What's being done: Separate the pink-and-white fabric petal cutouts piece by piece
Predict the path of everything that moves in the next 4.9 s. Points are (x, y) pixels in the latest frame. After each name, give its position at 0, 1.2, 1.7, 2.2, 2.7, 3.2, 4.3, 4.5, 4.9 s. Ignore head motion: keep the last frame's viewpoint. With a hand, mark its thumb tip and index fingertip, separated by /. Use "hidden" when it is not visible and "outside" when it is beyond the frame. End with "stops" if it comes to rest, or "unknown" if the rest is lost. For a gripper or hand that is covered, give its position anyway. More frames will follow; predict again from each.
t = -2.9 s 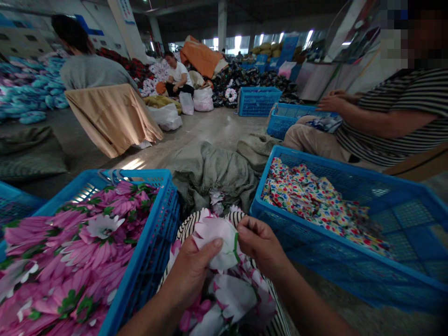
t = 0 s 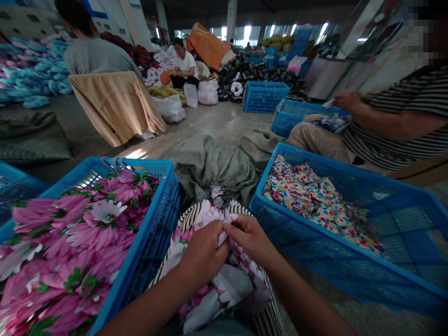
pink-and-white fabric petal piece with green trim: (224, 233) (220, 226) (218, 227) (174, 218) (129, 210) (82, 201) stops
pink-and-white fabric petal piece with green trim: hidden hidden hidden hidden (209, 238) (218, 239) (222, 242) stops
small dark thread snips: hidden hidden hidden hidden (260, 243) (262, 212) (233, 228) (233, 229) hidden
left hand: (228, 237)/(231, 240) (224, 220)/(222, 216) (202, 206)/(214, 217) unknown
right hand: (221, 226)/(226, 235) (228, 219)/(234, 226) (235, 216)/(235, 227) (220, 223)/(225, 231) (256, 206)/(258, 214) (255, 210)/(257, 220) (237, 234)/(227, 230) (236, 234)/(230, 240) (245, 222)/(239, 232)

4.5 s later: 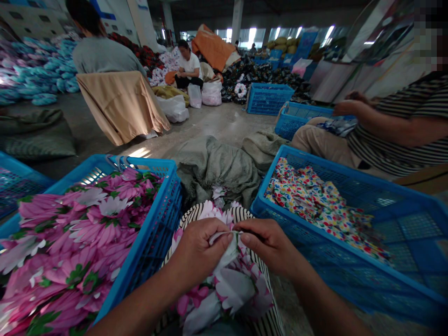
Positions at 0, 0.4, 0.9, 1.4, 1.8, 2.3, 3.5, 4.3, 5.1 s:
pink-and-white fabric petal piece with green trim: (227, 245) (224, 244) (222, 239) (219, 227) (221, 236) (221, 239) (225, 234) (225, 225) (228, 234)
left hand: (231, 235)/(229, 243) (230, 237)/(229, 246) (224, 222)/(223, 222) (227, 226)/(222, 235) (229, 237)/(224, 249) (230, 237)/(226, 251) (227, 227)/(229, 226) (222, 215)/(221, 220) (226, 225)/(226, 228)
right hand: (239, 237)/(233, 243) (249, 224)/(242, 234) (236, 227)/(241, 239) (243, 226)/(237, 228) (238, 236)/(231, 233) (240, 230)/(241, 241) (230, 223)/(234, 234) (231, 222)/(231, 228) (233, 222)/(235, 228)

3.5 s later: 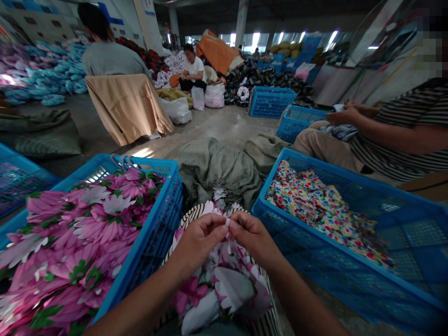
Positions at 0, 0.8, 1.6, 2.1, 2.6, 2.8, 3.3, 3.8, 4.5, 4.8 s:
pink-and-white fabric petal piece with green trim: (225, 233) (225, 225) (228, 235) (226, 233) (113, 215) (116, 238) stops
pink-and-white fabric petal piece with green trim: (233, 288) (233, 288) (233, 288) (233, 288) (233, 288) (233, 288) (242, 288) (225, 245) (231, 258) (227, 248)
small dark thread snips: hidden hidden hidden hidden (277, 227) (271, 221) (271, 227) (265, 236) (250, 234) (253, 233)
left hand: (228, 227)/(230, 225) (222, 215)/(222, 220) (227, 225)/(226, 228) (219, 212)/(225, 226) (118, 204)/(121, 198) (199, 270)/(202, 254) (244, 302)/(241, 278) (228, 233)/(229, 244) (234, 236)/(234, 233) (231, 229)/(230, 228)
right hand: (230, 222)/(234, 233) (232, 222)/(232, 228) (233, 222)/(235, 228) (236, 229)/(231, 236) (267, 223)/(266, 233) (261, 220)/(263, 231) (261, 224)/(264, 235) (254, 236)/(249, 241) (240, 233)/(238, 233) (236, 237)/(236, 238)

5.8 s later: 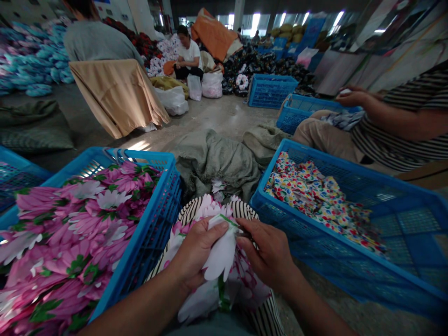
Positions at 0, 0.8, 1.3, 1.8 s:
pink-and-white fabric petal piece with green trim: (221, 248) (225, 243) (216, 242) (219, 239)
left hand: (232, 223)/(233, 222) (243, 241)/(239, 245) (221, 221)/(217, 225) (226, 237)/(232, 241)
right hand: (239, 239)/(236, 223) (238, 234)/(237, 230) (235, 236)/(237, 243) (238, 240)/(230, 232)

